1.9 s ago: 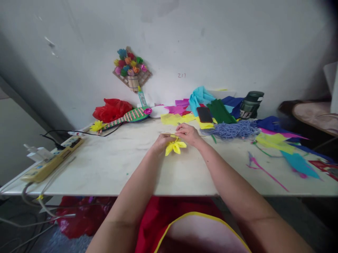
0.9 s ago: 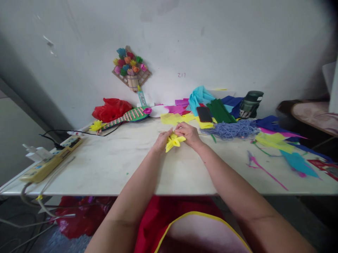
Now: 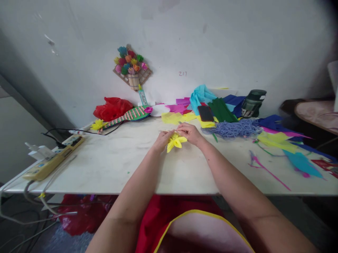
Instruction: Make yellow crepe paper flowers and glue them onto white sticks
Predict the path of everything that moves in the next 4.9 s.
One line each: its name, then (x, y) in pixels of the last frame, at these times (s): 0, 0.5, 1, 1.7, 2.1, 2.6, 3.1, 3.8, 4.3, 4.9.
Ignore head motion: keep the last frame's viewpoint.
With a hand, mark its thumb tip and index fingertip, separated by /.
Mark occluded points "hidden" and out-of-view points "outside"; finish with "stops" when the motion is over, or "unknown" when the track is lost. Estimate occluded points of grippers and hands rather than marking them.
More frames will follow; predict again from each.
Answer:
right hand: (178, 131)/(175, 133) (178, 133)/(176, 135) (177, 133)/(176, 135) (178, 132)/(177, 134) (180, 133)/(177, 134) (179, 133)/(177, 134) (178, 133)/(176, 134) (178, 133)/(175, 134) (181, 131)/(181, 132) (179, 136)/(188, 140)

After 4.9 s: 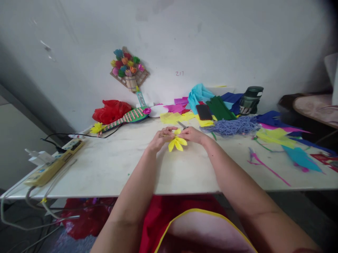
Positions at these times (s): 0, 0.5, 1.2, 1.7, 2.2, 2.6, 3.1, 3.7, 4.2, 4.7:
right hand: (178, 136)/(187, 140) (176, 135)/(185, 139) (176, 135)/(182, 139) (176, 136)/(180, 140) (176, 135)/(181, 138) (176, 135)/(182, 139) (173, 135)/(180, 139) (174, 134)/(180, 138) (174, 135)/(180, 139) (176, 137)/(180, 141)

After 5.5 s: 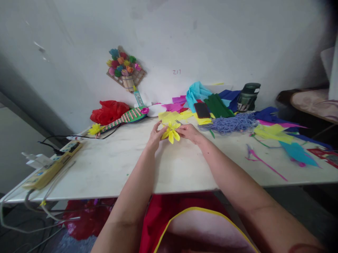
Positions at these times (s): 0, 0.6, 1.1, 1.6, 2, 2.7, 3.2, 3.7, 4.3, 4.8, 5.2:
thin wooden stick: (171, 131) (171, 131) (170, 132) (170, 132) (174, 130) (182, 125) (175, 121) (174, 122) (175, 124) (178, 121) (180, 118)
left hand: (166, 127)/(161, 121) (170, 133)/(167, 121) (171, 134)/(170, 131) (171, 134)/(170, 131) (166, 130)/(165, 126) (166, 131)/(161, 118) (173, 137)/(169, 123) (175, 142)/(172, 124) (169, 132)/(159, 119) (164, 125)/(159, 120) (164, 126)/(164, 124)
right hand: (175, 129)/(178, 134) (173, 131)/(178, 136) (173, 133)/(178, 138) (172, 133)/(178, 138) (175, 131)/(180, 137) (183, 128)/(188, 131) (178, 127)/(180, 125) (178, 129)/(177, 129) (176, 129)/(179, 132) (179, 128)/(179, 129) (179, 127)/(179, 126)

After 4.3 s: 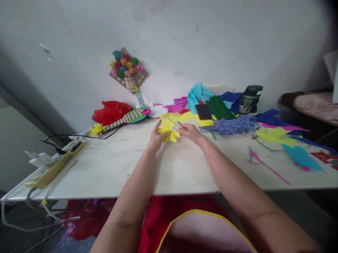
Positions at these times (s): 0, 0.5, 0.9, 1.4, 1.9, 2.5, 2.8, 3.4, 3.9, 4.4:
yellow crepe paper flower: (170, 132) (172, 131) (173, 132) (173, 142) stops
thin wooden stick: (177, 125) (179, 122) (181, 120) (175, 126) (176, 124) (175, 123) (176, 124) (176, 123) (174, 123) (174, 127)
left hand: (171, 133)/(161, 120) (165, 126)/(161, 121) (166, 127)/(165, 125) (171, 131)/(171, 130) (175, 135)/(174, 134) (174, 135)/(172, 134) (175, 135)/(173, 133) (175, 136)/(174, 135) (173, 134)/(171, 134) (172, 133)/(171, 133)

